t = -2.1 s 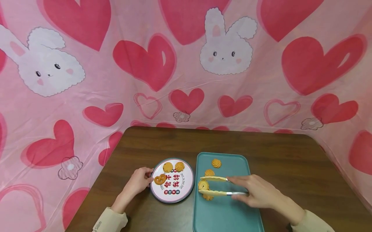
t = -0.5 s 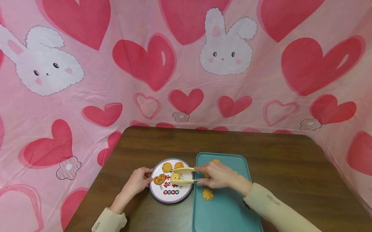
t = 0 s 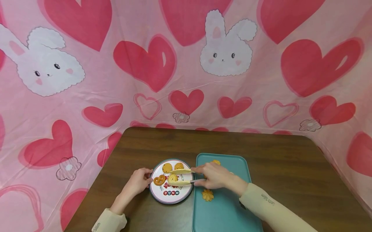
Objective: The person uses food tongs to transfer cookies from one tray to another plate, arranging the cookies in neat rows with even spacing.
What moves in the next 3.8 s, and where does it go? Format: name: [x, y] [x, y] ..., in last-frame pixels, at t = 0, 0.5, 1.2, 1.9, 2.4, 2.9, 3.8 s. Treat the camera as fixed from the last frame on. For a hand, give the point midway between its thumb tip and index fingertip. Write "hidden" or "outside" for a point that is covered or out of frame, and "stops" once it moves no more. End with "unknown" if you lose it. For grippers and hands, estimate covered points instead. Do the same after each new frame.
metal tongs with yellow tips: [191, 177] [191, 177] [192, 177] [201, 180] [213, 185] [223, 191] [231, 198]
right hand: [192, 179] [192, 179] [193, 179] [204, 183] [215, 188] [225, 194] [233, 200]

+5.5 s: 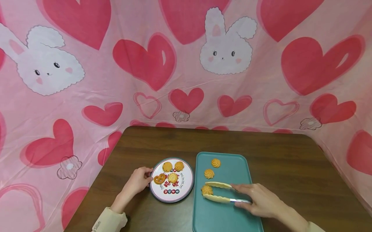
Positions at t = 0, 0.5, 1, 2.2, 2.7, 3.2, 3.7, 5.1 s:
metal tongs with yellow tips: [230, 193] [227, 188] [219, 181] [206, 176] [204, 175] [202, 175] [202, 175] [223, 162]
flower-shaped cookie: [207, 191] [204, 185] [196, 180] [187, 176] stops
right hand: [233, 197] [230, 191] [221, 185] [209, 179] [206, 179] [204, 178] [204, 178] [226, 166]

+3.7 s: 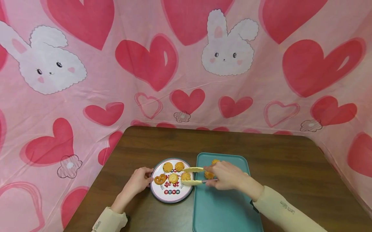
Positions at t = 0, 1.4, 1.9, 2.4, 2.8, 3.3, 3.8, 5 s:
metal tongs with yellow tips: [203, 176] [224, 163] [232, 165] [236, 168] [235, 169] [236, 169] [231, 166] [200, 173]
golden swirl cookie: [216, 163] [216, 163] [216, 163] [216, 163] [216, 163] [216, 163] [211, 162] [179, 173]
right hand: [205, 178] [226, 167] [235, 168] [238, 171] [238, 172] [238, 172] [233, 169] [202, 176]

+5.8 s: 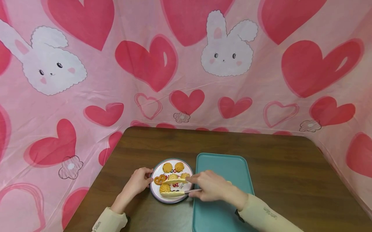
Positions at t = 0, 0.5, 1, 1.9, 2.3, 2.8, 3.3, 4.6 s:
metal tongs with yellow tips: [185, 187] [183, 189] [184, 189] [188, 184] [205, 175] [218, 174] [227, 177] [229, 178]
right hand: [186, 190] [184, 191] [184, 191] [190, 187] [207, 179] [221, 177] [230, 179] [231, 182]

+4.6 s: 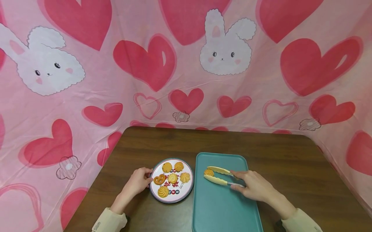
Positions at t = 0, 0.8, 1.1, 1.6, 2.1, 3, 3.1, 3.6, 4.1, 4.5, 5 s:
metal tongs with yellow tips: [228, 178] [224, 174] [216, 175] [205, 181] [198, 185] [196, 187] [196, 186] [196, 187] [200, 177] [221, 160] [248, 159]
golden swirl cookie: [209, 173] [203, 171] [196, 171] [184, 179] [179, 187] [178, 189] stops
right hand: [231, 181] [226, 178] [218, 178] [208, 183] [201, 188] [198, 189] [198, 189] [198, 189] [203, 180] [223, 164] [251, 161]

